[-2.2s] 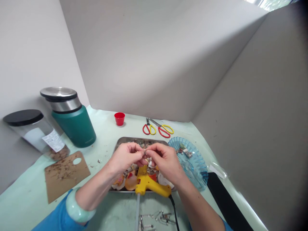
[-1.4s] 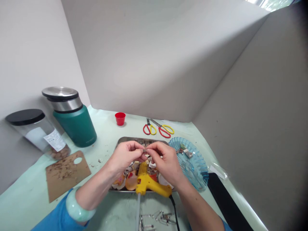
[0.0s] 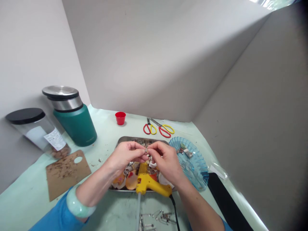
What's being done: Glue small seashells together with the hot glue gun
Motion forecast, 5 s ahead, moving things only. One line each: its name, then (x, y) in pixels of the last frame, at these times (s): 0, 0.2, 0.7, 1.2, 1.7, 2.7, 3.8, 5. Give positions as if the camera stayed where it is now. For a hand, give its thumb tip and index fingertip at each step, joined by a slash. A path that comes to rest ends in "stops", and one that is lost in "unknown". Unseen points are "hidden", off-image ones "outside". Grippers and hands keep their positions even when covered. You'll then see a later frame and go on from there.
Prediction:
left hand: (147, 151)/(145, 151) (148, 150)/(145, 152) (149, 152)/(146, 153) (145, 155)/(145, 152) (146, 154)/(146, 152) (149, 154)/(146, 153) (140, 152)/(143, 154) (143, 152)/(145, 154)

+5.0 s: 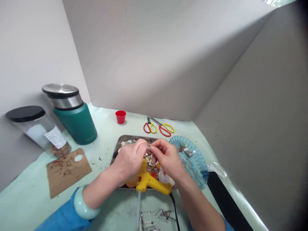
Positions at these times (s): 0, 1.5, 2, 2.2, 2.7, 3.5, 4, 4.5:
left hand: (144, 150)/(146, 153) (145, 152)/(145, 151) (147, 151)/(146, 153) (147, 151)/(147, 154) (141, 150)/(144, 152) (139, 143)/(140, 149) (143, 146)/(144, 148) (147, 150)/(147, 150)

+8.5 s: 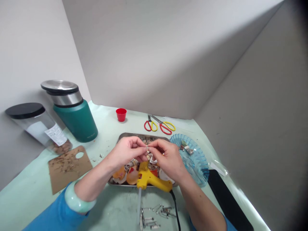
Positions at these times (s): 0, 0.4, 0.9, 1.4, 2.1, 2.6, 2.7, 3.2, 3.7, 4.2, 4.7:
yellow hot glue gun: (148, 177) (148, 177) (148, 177) (148, 177) (148, 177) (145, 175) (155, 165) (182, 155) (182, 156) (181, 157) (179, 158)
tiny glued seashell piece: (147, 148) (146, 148) (146, 149) (147, 149) (146, 146) (128, 146) (125, 148) (134, 166) hidden hidden hidden
round cream seashell: hidden hidden hidden hidden hidden hidden (146, 172) (146, 172) (148, 167) (140, 151) (139, 150)
left hand: (148, 149)/(146, 149) (147, 151)/(146, 149) (146, 151)/(146, 149) (146, 151)/(147, 149) (146, 145)/(144, 146) (130, 149)/(130, 148) (129, 150)/(128, 151) (133, 164)/(133, 168) (140, 168)/(144, 170) (131, 151)/(133, 154) (132, 161)/(132, 163)
right hand: (152, 148)/(148, 150) (152, 148)/(148, 151) (151, 149)/(148, 151) (153, 149)/(149, 151) (150, 150)/(149, 151) (153, 181)/(150, 173) (161, 171)/(157, 168) (174, 161)/(171, 155) (172, 163)/(170, 157) (170, 163)/(169, 156) (169, 164)/(167, 157)

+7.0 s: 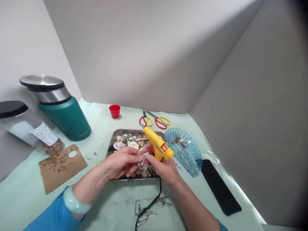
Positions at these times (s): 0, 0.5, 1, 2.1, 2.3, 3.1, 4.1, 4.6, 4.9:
yellow hot glue gun: (158, 145) (164, 142) (161, 142) (159, 144) (163, 142) (162, 143) (155, 148) stops
tiny glued seashell piece: (144, 157) (143, 156) (143, 153) (143, 156) (146, 155) (145, 152) (126, 134) stops
left hand: (146, 157)/(141, 163) (143, 154)/(142, 155) (144, 150)/(141, 151) (143, 156)/(145, 154) (144, 156)/(143, 154) (145, 152)/(143, 151) (126, 133)/(125, 136) (126, 134)/(126, 137) unknown
right hand: (147, 155)/(148, 147) (148, 154)/(152, 145) (146, 154)/(151, 146) (146, 155)/(147, 147) (149, 152)/(152, 144) (149, 151)/(151, 144) (149, 158)/(144, 156) stops

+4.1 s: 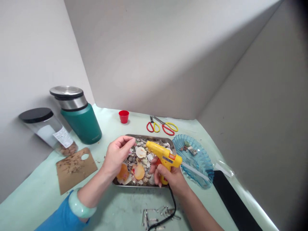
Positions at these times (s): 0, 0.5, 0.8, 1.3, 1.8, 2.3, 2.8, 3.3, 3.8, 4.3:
tiny glued seashell piece: (136, 140) (137, 140) (138, 141) (138, 141) (138, 141) (138, 142) (138, 145) stops

